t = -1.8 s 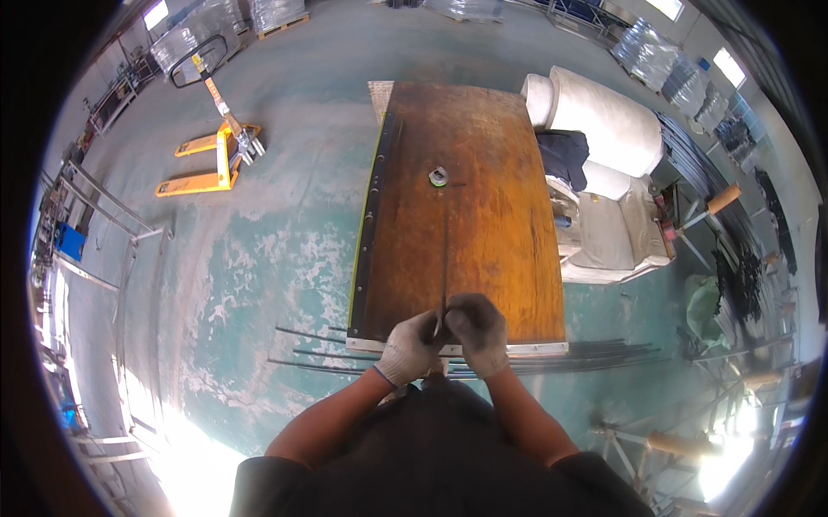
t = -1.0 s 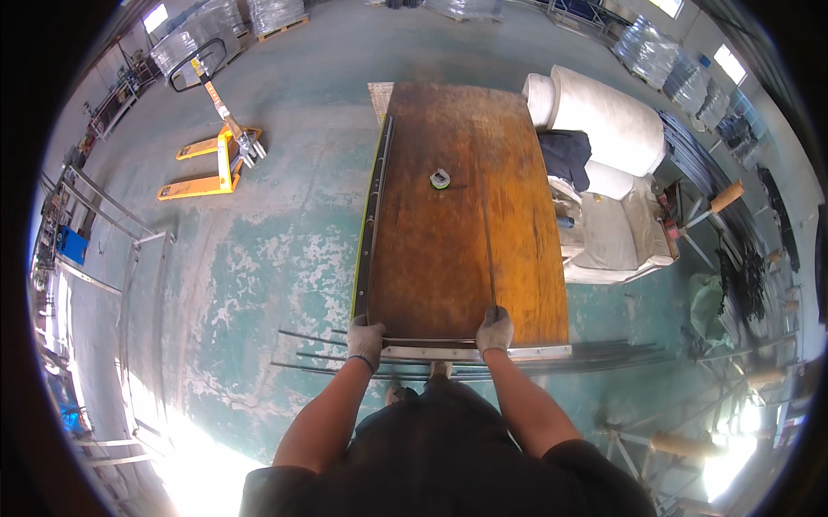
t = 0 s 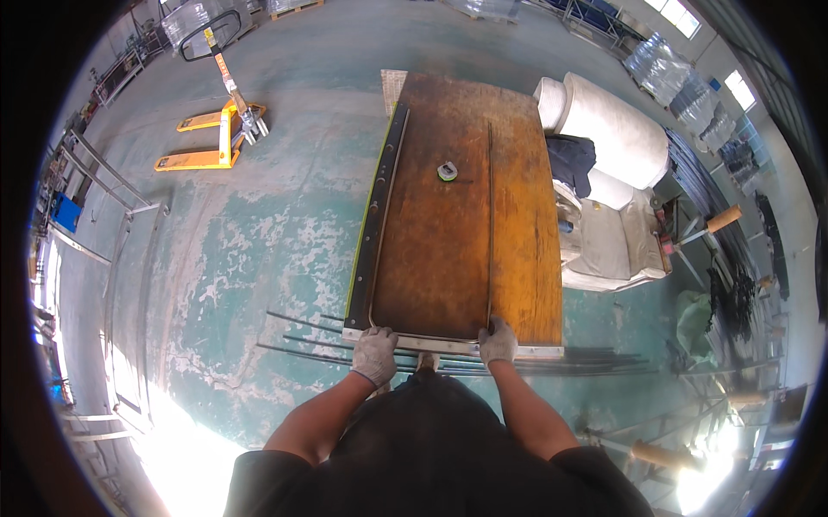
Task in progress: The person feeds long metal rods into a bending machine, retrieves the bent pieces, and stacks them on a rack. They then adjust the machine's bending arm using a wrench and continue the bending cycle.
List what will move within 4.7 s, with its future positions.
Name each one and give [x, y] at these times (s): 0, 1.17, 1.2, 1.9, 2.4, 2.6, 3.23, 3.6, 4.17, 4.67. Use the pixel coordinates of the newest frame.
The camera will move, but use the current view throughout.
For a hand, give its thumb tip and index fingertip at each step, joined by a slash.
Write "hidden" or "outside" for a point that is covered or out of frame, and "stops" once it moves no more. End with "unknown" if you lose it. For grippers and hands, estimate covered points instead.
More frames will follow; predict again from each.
U-shaped bent metal rod: [433, 336] [431, 337] [431, 337] [404, 289] [411, 333] [429, 336] [430, 337] [432, 339] [419, 360] [472, 477]
left hand: [389, 354]/[393, 343] [387, 343]/[388, 337] [387, 343]/[388, 337] [421, 276]/[422, 270] [356, 297]/[356, 289] [375, 316]/[370, 304] [388, 347]/[392, 339] [388, 349]/[392, 340] [389, 350]/[389, 337] [484, 339]/[488, 339]
right hand: [483, 330]/[491, 318] [481, 332]/[490, 319] [481, 332]/[490, 320] [439, 295]/[443, 283] [477, 290]/[473, 292] [492, 291]/[490, 295] [484, 324]/[491, 311] [485, 328]/[491, 317] [489, 326]/[484, 325] [541, 513]/[530, 499]

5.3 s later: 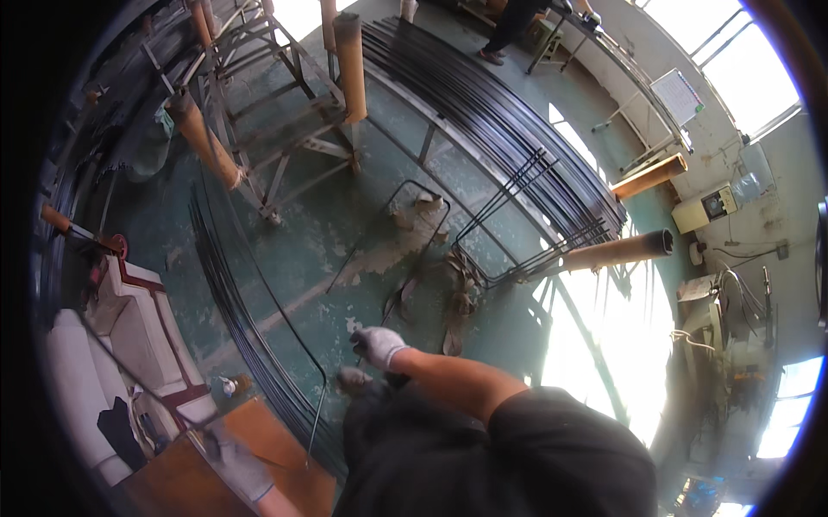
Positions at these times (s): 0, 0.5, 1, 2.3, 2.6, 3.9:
U-shaped bent metal rod: [320, 401] [311, 371] [328, 383] [321, 293] [346, 225] [468, 259]
U-shaped bent metal rod: [427, 189] [427, 189] [427, 189] [419, 202] [423, 229] [425, 295]
left hand: [213, 426]/[220, 427] [309, 394]/[310, 402] [356, 423]/[355, 431] [339, 325]/[341, 332] [363, 242]/[360, 243] [430, 183]/[410, 202]
right hand: [359, 349]/[356, 341] [421, 327]/[423, 326] [398, 323]/[398, 323] [391, 218]/[386, 207] [428, 156]/[427, 142] [553, 209]/[553, 223]

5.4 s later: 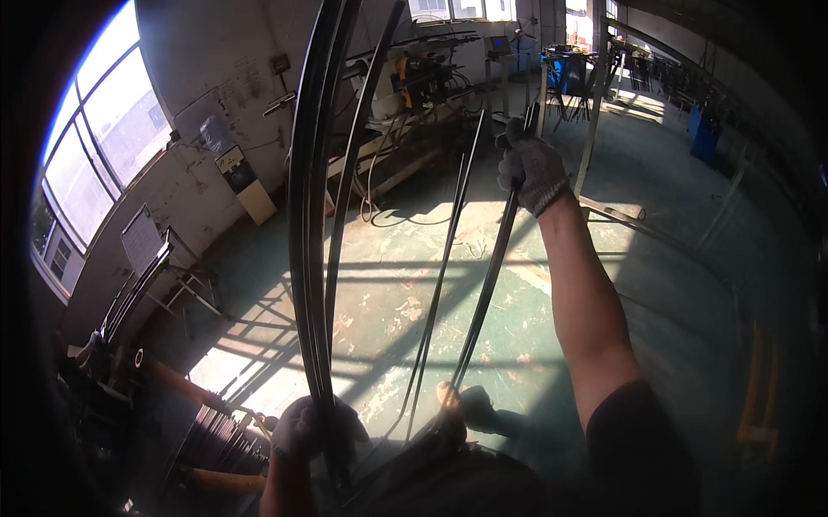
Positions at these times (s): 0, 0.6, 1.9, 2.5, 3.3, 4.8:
bundle of U-shaped metal rods: [388, 375] [427, 255] [516, 125] [553, 88] [561, 77] hidden
left hand: [306, 413]/[347, 413] [472, 141]/[471, 145] [479, 88]/[482, 86] [490, 104]/[491, 104] [480, 122]/[479, 125] [397, 95]/[394, 95]
right hand: [510, 119]/[503, 141] [469, 229]/[466, 219] [531, 76]/[532, 72] [548, 54]/[549, 55] [540, 60]/[542, 58] [419, 46]/[419, 46]

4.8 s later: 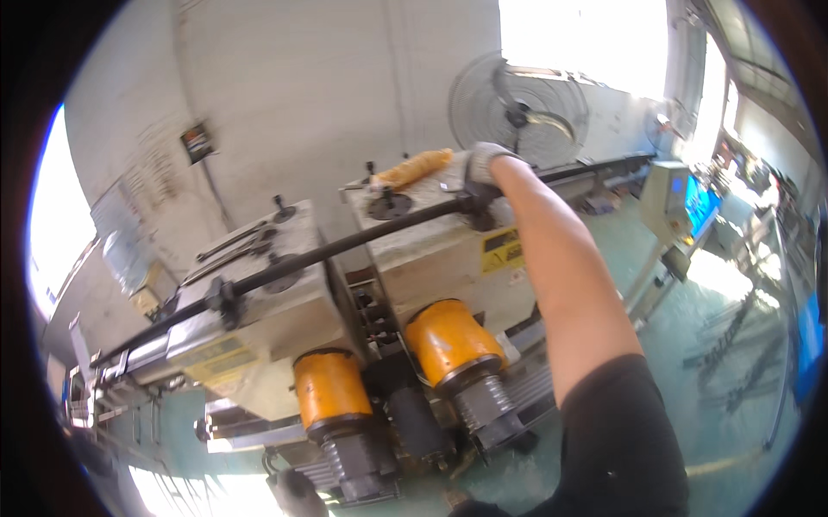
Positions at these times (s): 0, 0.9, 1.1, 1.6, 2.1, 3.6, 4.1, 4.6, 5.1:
L-shaped hex wrench: [453, 189] hidden hidden [181, 512] [128, 455] [119, 395] [127, 397] [129, 403] [116, 401]
left hand: [294, 478]/[290, 467] [292, 511]/[286, 503] outside outside [137, 511]/[140, 510] [97, 368]/[110, 373] [109, 380]/[115, 378] [106, 365]/[116, 376] [108, 374]/[117, 376]
right hand: [473, 188]/[477, 181] [466, 105]/[466, 81] [293, 245]/[285, 196] [171, 497]/[169, 493] [119, 438]/[122, 438] [117, 398]/[117, 394] [125, 398]/[129, 400] [134, 401]/[133, 399] [124, 393]/[117, 387]

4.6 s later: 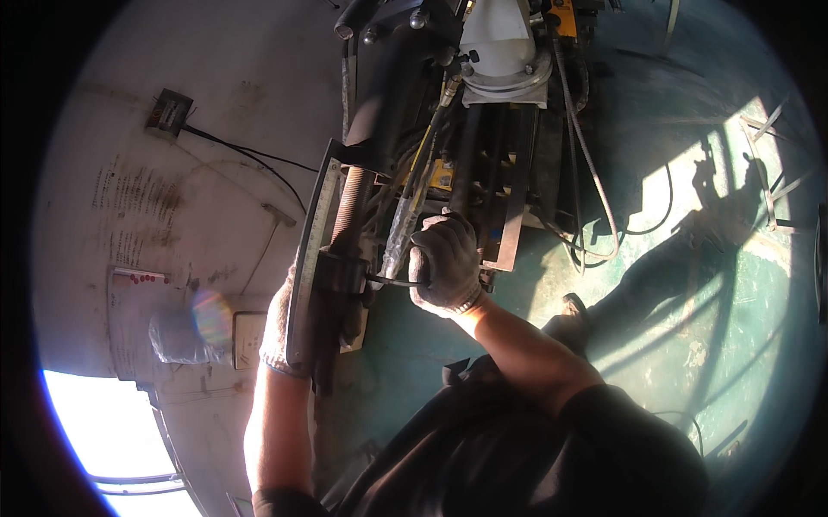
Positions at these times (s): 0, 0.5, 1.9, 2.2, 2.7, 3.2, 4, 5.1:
L-shaped hex wrench: [414, 282] [413, 250] [445, 191] [402, 244] [390, 238] [379, 237] [421, 233] [351, 287]
threaded metal stop collar: [340, 274] [343, 283] [340, 290] [336, 292] [338, 284] [338, 286] [342, 286] [436, 226]
left hand: [304, 253]/[344, 249] [330, 257]/[346, 260] [312, 258]/[349, 269] [328, 273]/[342, 280] [338, 285]/[332, 273] [334, 282]/[323, 257] [327, 285]/[334, 273] [382, 305]/[390, 300]
right hand: [418, 252]/[418, 237] [412, 187]/[395, 170] [428, 225]/[420, 222] [361, 301]/[371, 259] [356, 297]/[338, 250] [349, 297]/[330, 263] [392, 255]/[387, 268] [453, 228]/[433, 231]

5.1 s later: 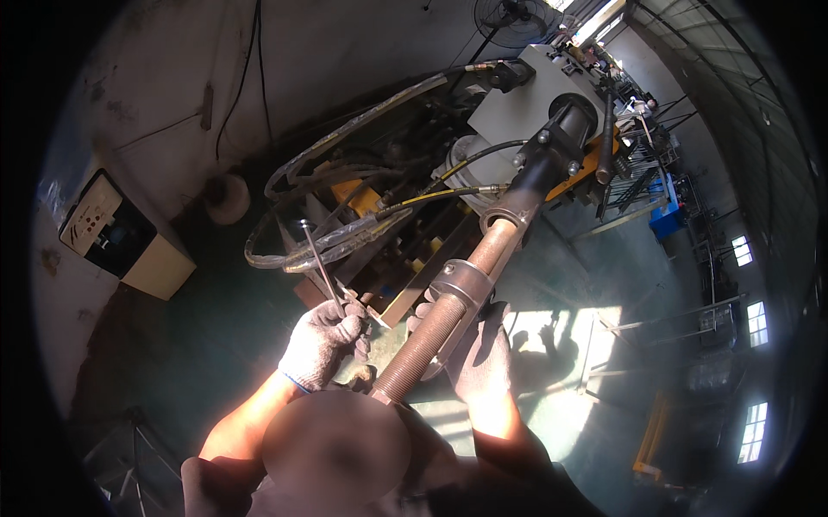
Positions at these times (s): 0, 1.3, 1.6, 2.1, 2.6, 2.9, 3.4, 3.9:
L-shaped hex wrench: [326, 274] [365, 261] [366, 252] [369, 245] [358, 267] [351, 280] [360, 343] [375, 366]
threaded metal stop collar: [462, 284] [479, 294] [476, 292] [483, 300] [481, 302] [478, 298] [486, 304] [486, 303]
left hand: [359, 315]/[361, 313] [407, 281]/[411, 285] [416, 278]/[421, 278] [420, 277]/[423, 276] [413, 291]/[420, 285] [417, 286]/[421, 280] [420, 308]/[423, 309] [430, 326]/[432, 332]
right hand: [506, 303]/[448, 284] [507, 285]/[465, 281] [513, 288]/[465, 285] [518, 296]/[469, 281] [526, 300]/[478, 285] [525, 293]/[474, 280] [475, 309]/[479, 292] [462, 313]/[485, 293]

